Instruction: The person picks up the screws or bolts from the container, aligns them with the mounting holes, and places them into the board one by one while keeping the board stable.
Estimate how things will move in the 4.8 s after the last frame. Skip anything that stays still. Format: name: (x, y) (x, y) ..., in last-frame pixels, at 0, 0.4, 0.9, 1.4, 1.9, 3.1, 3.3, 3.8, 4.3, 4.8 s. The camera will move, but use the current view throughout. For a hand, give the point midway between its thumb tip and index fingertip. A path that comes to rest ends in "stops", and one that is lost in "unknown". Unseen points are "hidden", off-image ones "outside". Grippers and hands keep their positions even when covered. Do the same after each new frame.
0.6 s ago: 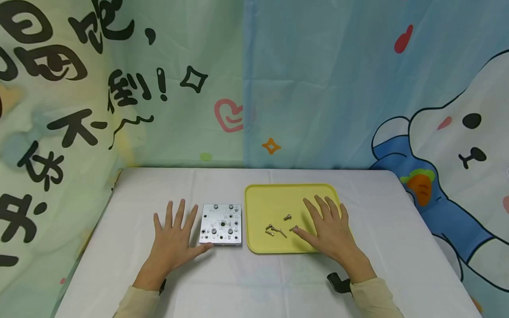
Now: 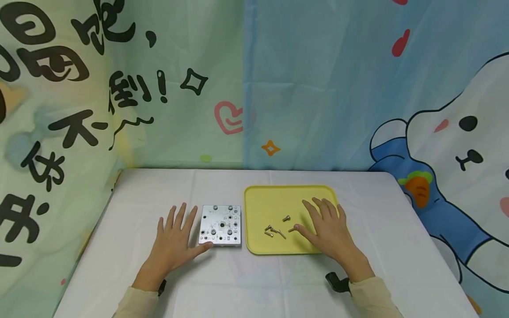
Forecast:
thick silver bolt: (286, 218) (286, 218) (286, 218) (286, 218) (286, 218) (271, 214) (265, 213) (250, 213) (233, 217) (224, 223)
right hand: (314, 210) (309, 206) (304, 206) (302, 212) (303, 214) (288, 211) (283, 211) (268, 211) (253, 213) (246, 217)

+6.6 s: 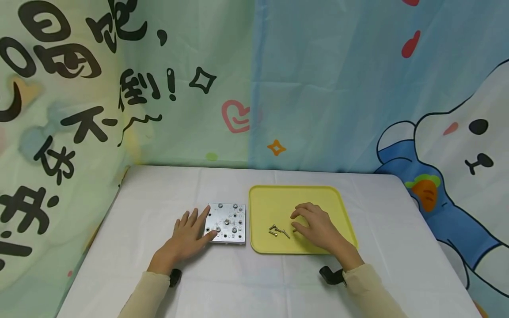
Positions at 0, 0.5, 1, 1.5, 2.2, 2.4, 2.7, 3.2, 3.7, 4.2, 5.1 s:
silver screw: (295, 231) (295, 231) (296, 229) (297, 227) (296, 227) (292, 224) (280, 221) (258, 219) (242, 220) stops
right hand: (306, 218) (314, 223) (313, 224) (314, 224) (313, 222) (309, 220) (299, 216) (278, 215) (264, 214) (262, 216) (268, 215)

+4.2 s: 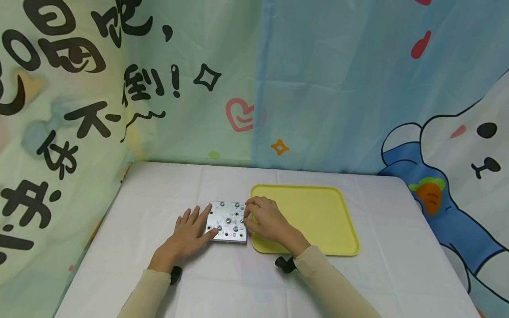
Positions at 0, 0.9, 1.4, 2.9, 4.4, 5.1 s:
silver screw: hidden hidden hidden (287, 232) (273, 219) (243, 208)
right hand: (264, 215) (270, 215) (288, 217) (302, 227) (290, 213) (262, 205)

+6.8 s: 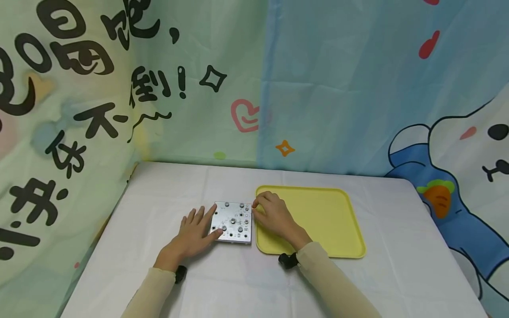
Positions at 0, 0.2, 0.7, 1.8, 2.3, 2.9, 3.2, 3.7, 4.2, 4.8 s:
silver screw: (284, 230) (284, 230) (284, 230) (283, 229) (283, 229) (280, 227) (273, 227) (255, 230) (246, 233) (248, 235)
right hand: (271, 206) (278, 210) (297, 216) (299, 225) (300, 225) (298, 223) (291, 222) (275, 225) (266, 228) (269, 229)

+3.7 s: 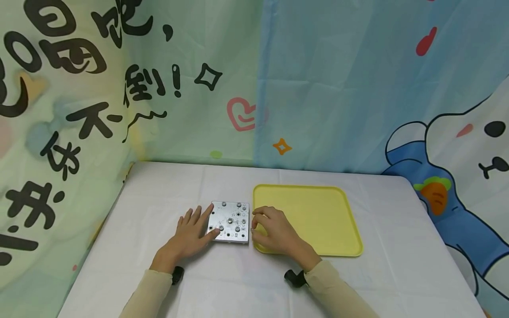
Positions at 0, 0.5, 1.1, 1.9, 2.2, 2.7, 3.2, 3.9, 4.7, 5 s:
silver screw: (252, 230) (243, 233) stops
silver screw: (275, 227) (275, 227) (275, 227) (275, 227) (275, 227) (275, 225) (276, 225) (274, 221) (244, 211) (240, 212)
right hand: (272, 225) (263, 228) (266, 228) (291, 218) (292, 219) (292, 221) (294, 220) (290, 217) (263, 205) (259, 207)

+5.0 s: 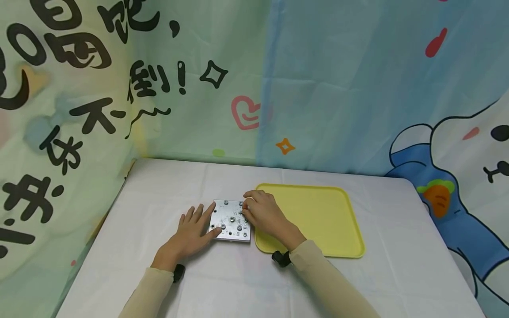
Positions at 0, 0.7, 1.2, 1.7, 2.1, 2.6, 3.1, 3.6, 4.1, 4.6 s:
silver screw: (279, 231) (279, 231) (279, 231) (279, 231) (281, 225) (281, 225) (281, 227) (279, 227) (274, 224) (260, 223)
right hand: (261, 207) (260, 208) (284, 207) (297, 216) (300, 220) (299, 221) (301, 223) (300, 221) (294, 219) (281, 218)

